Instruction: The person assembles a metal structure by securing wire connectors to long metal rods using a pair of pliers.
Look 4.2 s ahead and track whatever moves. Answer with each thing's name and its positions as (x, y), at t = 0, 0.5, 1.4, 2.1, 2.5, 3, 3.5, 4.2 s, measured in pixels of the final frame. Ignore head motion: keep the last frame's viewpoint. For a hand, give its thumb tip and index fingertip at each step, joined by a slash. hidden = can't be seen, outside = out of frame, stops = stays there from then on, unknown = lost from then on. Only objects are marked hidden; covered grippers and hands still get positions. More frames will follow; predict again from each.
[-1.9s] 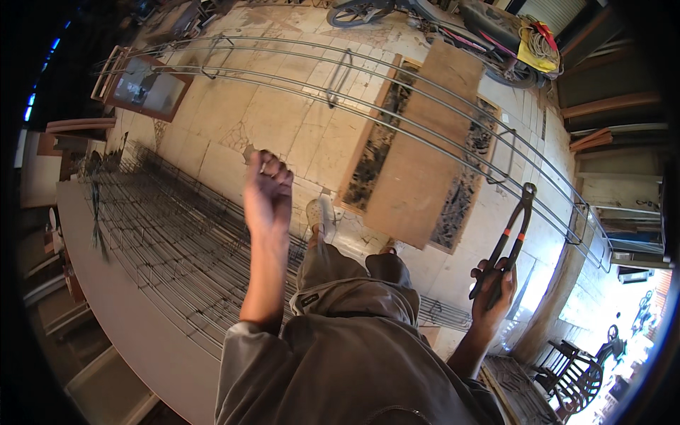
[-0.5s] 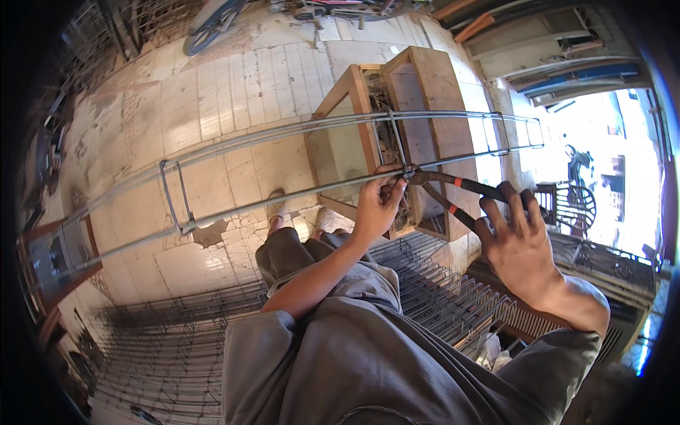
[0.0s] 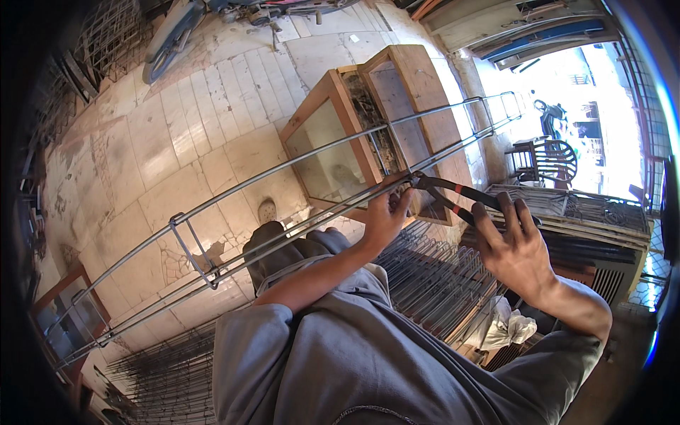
black pliers with orange bands: (455, 198) (462, 193) (468, 193) (467, 190) (466, 191) (472, 182) (471, 182) (470, 190)
right hand: (489, 234)/(486, 218) (495, 222)/(499, 204) (494, 211)/(502, 189) (513, 210)/(514, 179) (501, 211)/(507, 204) (498, 194)/(499, 184) (496, 194)/(498, 186) (502, 194)/(506, 206)

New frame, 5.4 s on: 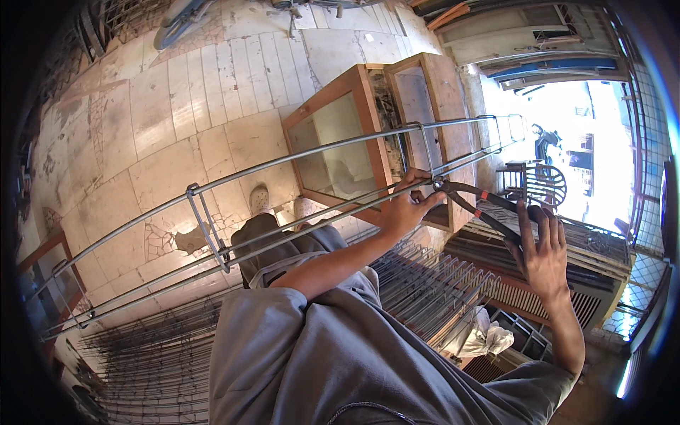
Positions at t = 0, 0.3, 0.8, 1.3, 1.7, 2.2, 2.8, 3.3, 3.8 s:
black pliers with orange bands: (479, 204) (478, 207) (475, 215) (470, 219) (472, 213) (442, 232) (426, 241) (477, 208) (446, 169)
left hand: (442, 196)/(427, 182) (442, 197)/(430, 180) (443, 201)/(430, 179) (436, 203)/(425, 177) (430, 202)/(412, 180) (425, 198)/(435, 203) (422, 211)/(421, 209) (420, 224)/(418, 224) (388, 226)/(385, 226)
right hand: (514, 243)/(525, 202) (509, 242)/(524, 206) (521, 220)/(500, 237) (487, 269)/(505, 234) (503, 245)/(503, 244) (478, 253)/(444, 279) (428, 283)/(424, 279) (468, 238)/(464, 229) (446, 187)/(446, 191)

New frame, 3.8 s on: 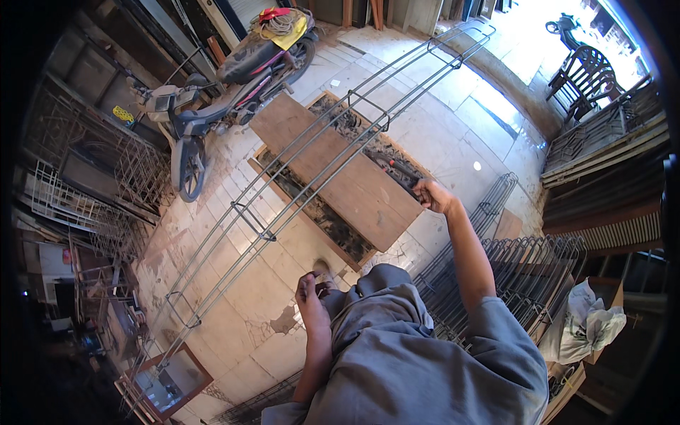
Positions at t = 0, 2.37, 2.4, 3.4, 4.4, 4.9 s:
black pliers with orange bands: (397, 170) (408, 158) (408, 157) (411, 155) (424, 232) (310, 312)
left hand: (309, 276)/(315, 275) (301, 286)/(309, 283) (301, 285)/(310, 283) (260, 333)/(269, 327) (199, 319)/(192, 320) (200, 322)/(188, 324)
right hand: (413, 186)/(415, 192) (420, 163)/(414, 172) (421, 162)/(414, 170) (423, 165)/(416, 161) (424, 258)/(425, 240) (326, 324)/(321, 316)

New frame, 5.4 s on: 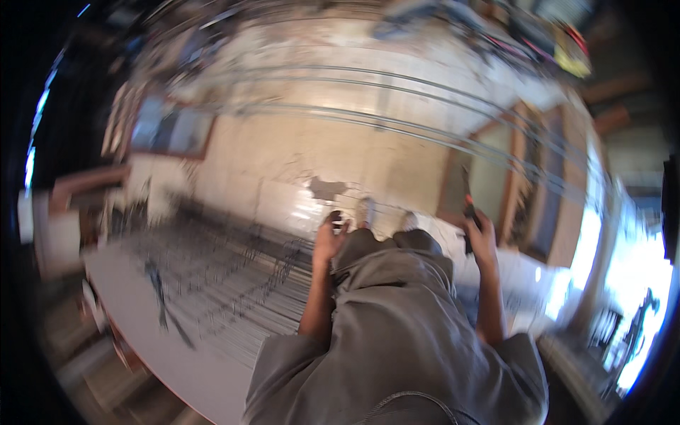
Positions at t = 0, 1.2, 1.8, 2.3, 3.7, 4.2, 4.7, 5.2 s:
black pliers with orange bands: (469, 201) (521, 213) stops
thin tie wire: hidden hidden hidden (585, 247) (322, 164) (388, 204) (397, 187) (380, 144)
left hand: (348, 222)/(338, 213) (402, 235)/(399, 225) (390, 230)/(387, 223) (386, 242)/(382, 236) (306, 165)/(331, 170) (380, 190)/(402, 206) (360, 128)/(356, 115) (371, 125)/(371, 125)
right hand: (465, 220)/(464, 212) (536, 263)/(537, 262) (545, 265)/(553, 257) (582, 246)/(582, 245) (352, 238)/(350, 250) (387, 213)/(403, 206) (397, 190)/(399, 190) (377, 152)/(377, 152)

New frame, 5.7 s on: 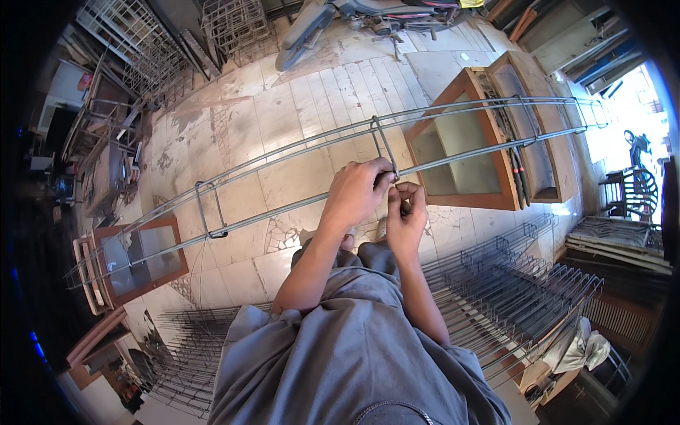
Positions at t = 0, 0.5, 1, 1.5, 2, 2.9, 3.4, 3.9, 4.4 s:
thin tie wire: (394, 183) (398, 182) (399, 180) (399, 177) (403, 180) (406, 179) (412, 174) (408, 165) (388, 165)
left hand: (389, 179)/(387, 173) (392, 180)/(389, 173) (391, 179)/(388, 175) (391, 183)/(390, 179) (393, 192)/(395, 176) (397, 184)/(400, 173) (400, 183)/(398, 176) (400, 184)/(397, 181) (396, 187)/(390, 177)
right hand: (396, 190)/(398, 189) (398, 190)/(401, 192) (400, 189)/(407, 186) (403, 191)/(404, 186) (410, 191)/(407, 187) (413, 199)/(411, 186) (425, 174)/(431, 186) (417, 132)/(435, 146) (386, 153)/(399, 151)

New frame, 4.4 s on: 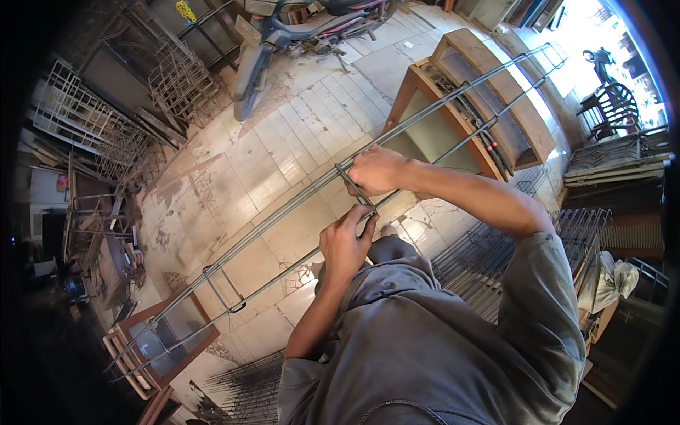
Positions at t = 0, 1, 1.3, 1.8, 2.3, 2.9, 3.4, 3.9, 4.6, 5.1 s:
thin tie wire: (363, 200) (372, 206) (376, 207) (369, 210) (373, 214) (361, 214) (381, 205) (380, 207) (369, 212) (369, 210)
left hand: (376, 219)/(368, 212) (369, 221)/(363, 210) (369, 221)/(363, 210) (370, 215)/(364, 205) (369, 209)/(367, 205) (377, 215)/(373, 206) (375, 206)/(375, 205) (373, 210)/(372, 207) (365, 209)/(357, 215) (359, 199)/(357, 203)
right hand: (359, 188)/(370, 180) (380, 185)/(388, 176) (388, 208)/(374, 196) (374, 219)/(372, 213) (386, 220)/(382, 209) (377, 211)/(358, 201) (380, 202)/(381, 189) (383, 214)/(386, 206) (379, 215)/(377, 205) (385, 214)/(390, 211)

